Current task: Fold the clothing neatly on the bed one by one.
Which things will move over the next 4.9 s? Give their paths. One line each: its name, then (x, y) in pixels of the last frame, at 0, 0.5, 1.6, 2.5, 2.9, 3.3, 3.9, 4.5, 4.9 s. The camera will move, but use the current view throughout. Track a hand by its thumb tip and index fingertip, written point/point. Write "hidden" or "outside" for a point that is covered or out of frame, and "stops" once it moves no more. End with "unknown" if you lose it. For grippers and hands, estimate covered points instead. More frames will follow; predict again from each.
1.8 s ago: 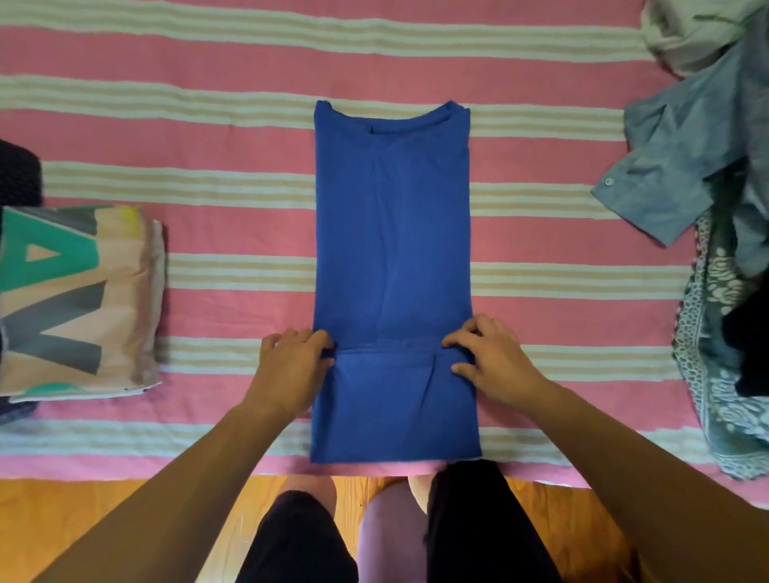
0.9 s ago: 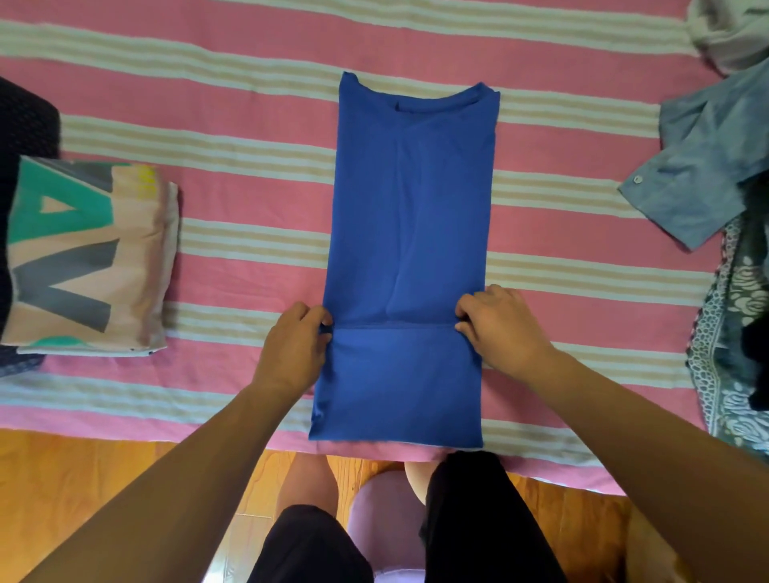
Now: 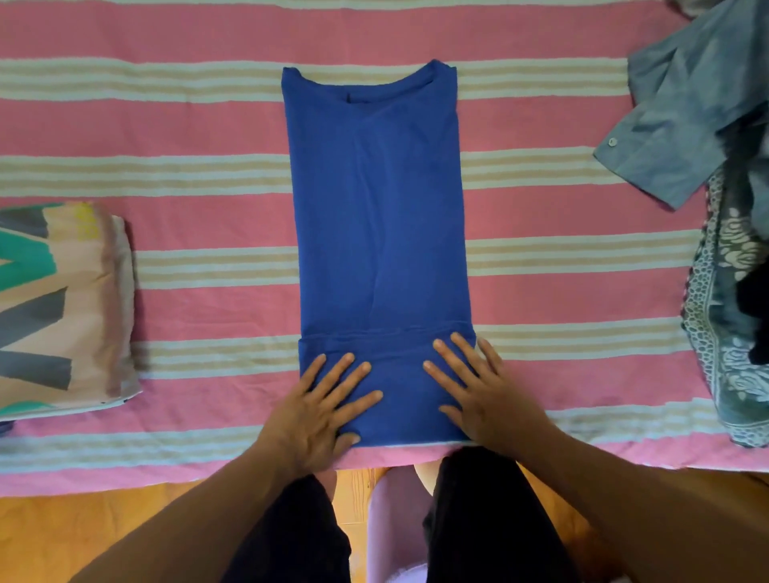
blue T-shirt: (382, 262) (385, 283) (389, 329) (391, 365) (388, 333) (396, 315) (387, 313) stops
left hand: (353, 435)/(374, 389) (305, 88)/(292, 95) (369, 266)/(378, 224) (317, 455)/(308, 461) (229, 310)/(229, 293) (361, 284)/(331, 238) (303, 289)/(300, 304) (292, 277)/(293, 287) (384, 306)/(379, 268)
right hand: (446, 404)/(434, 360) (427, 98)/(443, 95) (398, 242)/(409, 195) (466, 460)/(464, 458) (528, 273)/(521, 273) (447, 283)/(479, 251) (460, 279)/(459, 279) (471, 271)/(466, 288) (399, 287)/(414, 253)

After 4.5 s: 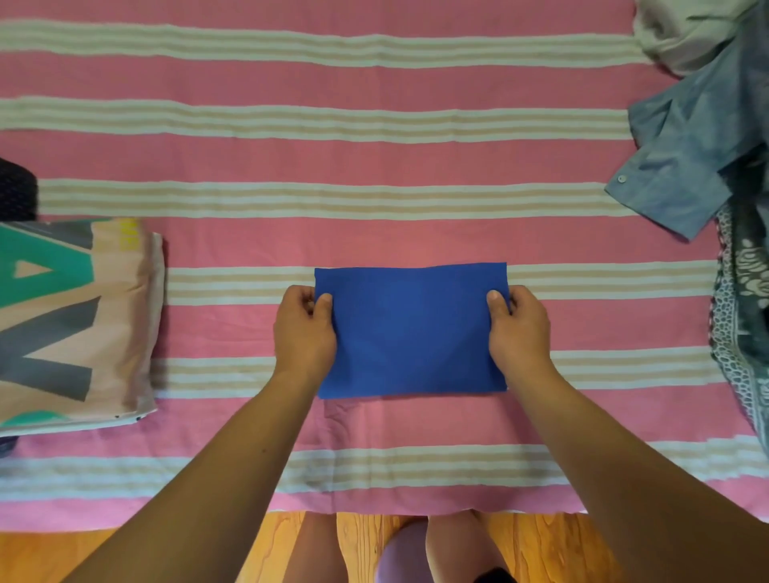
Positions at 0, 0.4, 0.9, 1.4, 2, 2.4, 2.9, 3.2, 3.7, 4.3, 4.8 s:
blue T-shirt: (412, 331) (411, 328) (414, 332) (125, 395) (15, 326) (56, 320) (63, 312) (68, 307) (75, 300) stops
left hand: (320, 292)/(320, 302) (409, 325)/(404, 288) (354, 320)/(329, 318) (59, 464)/(85, 424) (50, 324)/(29, 280) (81, 310)/(66, 270) outside outside outside outside unknown
right hand: (497, 290)/(492, 307) (425, 304)/(439, 274) (453, 328)/(485, 329) (167, 326)/(179, 314) (139, 290)/(167, 254) (316, 296)/(334, 273) outside outside outside outside unknown

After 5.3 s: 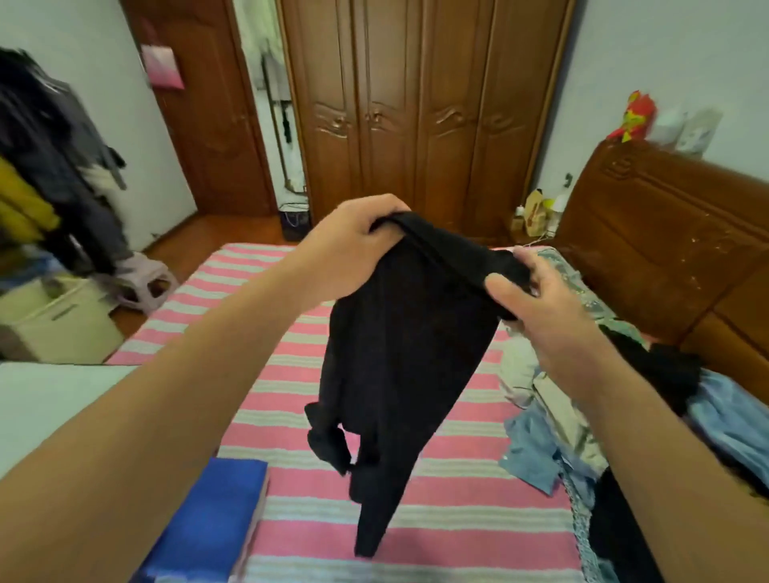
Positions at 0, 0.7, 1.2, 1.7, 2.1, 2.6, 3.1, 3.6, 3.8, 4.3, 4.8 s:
black T-shirt with small chest logo: (402, 343) (411, 391) (376, 360) (389, 273) (388, 475) (397, 542) (390, 399) (381, 345) (386, 424) (396, 486) (395, 513)
left hand: (400, 223)/(421, 233) (462, 189)/(458, 205) (257, 180)/(261, 189) (193, 191)/(204, 189) outside/(234, 580) outside (245, 372)/(252, 364) (217, 372)/(227, 363) (240, 503)/(251, 494) outside outside
right hand: (482, 276)/(497, 255) (457, 315)/(461, 315) (531, 284)/(522, 289) (569, 211)/(563, 199) (571, 572)/(543, 542) outside (536, 372)/(525, 366) (556, 359)/(543, 350) unknown

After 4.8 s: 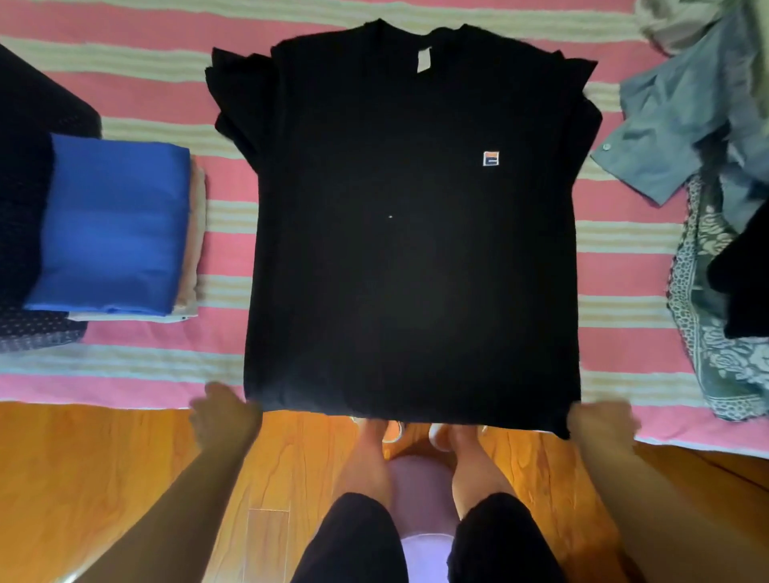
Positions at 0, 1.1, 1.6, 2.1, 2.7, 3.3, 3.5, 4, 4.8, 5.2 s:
black T-shirt with small chest logo: (415, 228) (415, 228) (440, 227) (455, 213) (438, 227) (422, 247) (428, 229) (438, 219) (416, 233) (386, 214)
left hand: (246, 405)/(231, 404) (359, 265)/(341, 248) (518, 125)/(526, 99) (519, 133)/(557, 106) (500, 118)/(492, 132) (492, 97)/(463, 94) (553, 77)/(521, 80) (570, 86)/(569, 64) (238, 92)/(236, 106) (231, 142)/(225, 128)
right hand: (576, 413)/(587, 415) (598, 344)/(597, 354) (579, 133)/(582, 147) (631, 143)/(628, 149) (573, 205)/(575, 203) (551, 217)/(583, 185) (553, 206)/(562, 186) (591, 203)/(594, 178) (345, 120)/(360, 83) (234, 80)/(221, 64)

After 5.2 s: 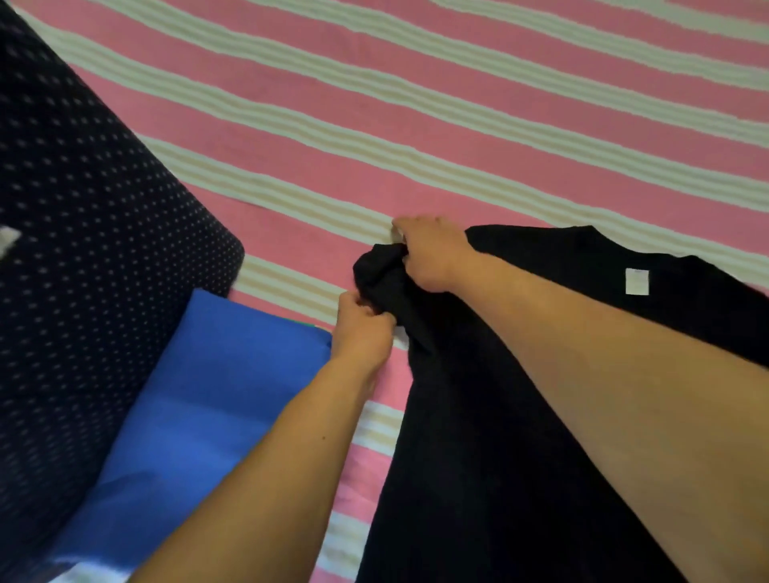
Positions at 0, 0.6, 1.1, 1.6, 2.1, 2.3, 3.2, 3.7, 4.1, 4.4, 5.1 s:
black T-shirt with small chest logo: (553, 457) (551, 464) (517, 494) (617, 522) (578, 491) (557, 473) (613, 568) outside (670, 566) (686, 577) (667, 552)
left hand: (387, 325)/(383, 303) (374, 356)/(370, 345) (367, 399)/(355, 369) (444, 447)/(421, 383) (441, 392)/(432, 389) (413, 390)/(411, 406) outside outside outside outside (575, 472)/(591, 462)
right hand: (413, 256)/(399, 231) (380, 252)/(376, 253) (342, 285)/(349, 288) (556, 327)/(551, 326) (449, 252)/(464, 263) (444, 244)/(455, 247) (519, 286)/(519, 270) (619, 334)/(609, 320) unknown

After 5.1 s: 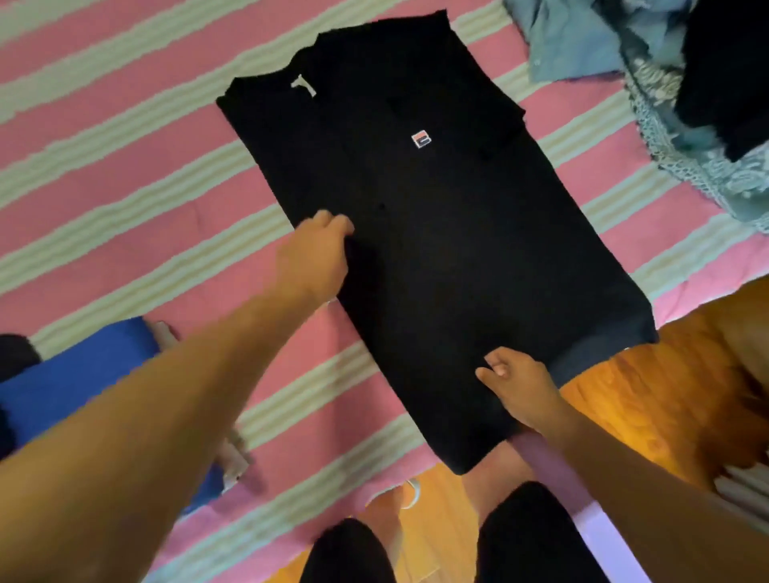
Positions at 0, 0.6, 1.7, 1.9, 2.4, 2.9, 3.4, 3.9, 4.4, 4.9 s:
black T-shirt with small chest logo: (433, 234) (437, 230) (463, 239) (468, 237) (409, 252) (397, 235) (397, 247) (387, 245) (381, 227) (378, 218)
left hand: (332, 244)/(346, 229) (325, 132)/(336, 114) (469, 88)/(489, 75) (446, 69)/(455, 63) (327, 157)/(344, 131) (308, 115)/(302, 82) (285, 136)/(289, 102) (335, 146)/(330, 114) (239, 98)/(235, 126) (284, 158)/(273, 137)
right hand: (480, 368)/(490, 375) (494, 388)/(504, 393) (606, 306)/(628, 311) (626, 315)/(643, 326) (520, 404)/(518, 400) (512, 426)/(507, 420) (486, 369)/(493, 367) (447, 277)/(449, 242) (336, 75)/(357, 45) (379, 98)/(365, 70)

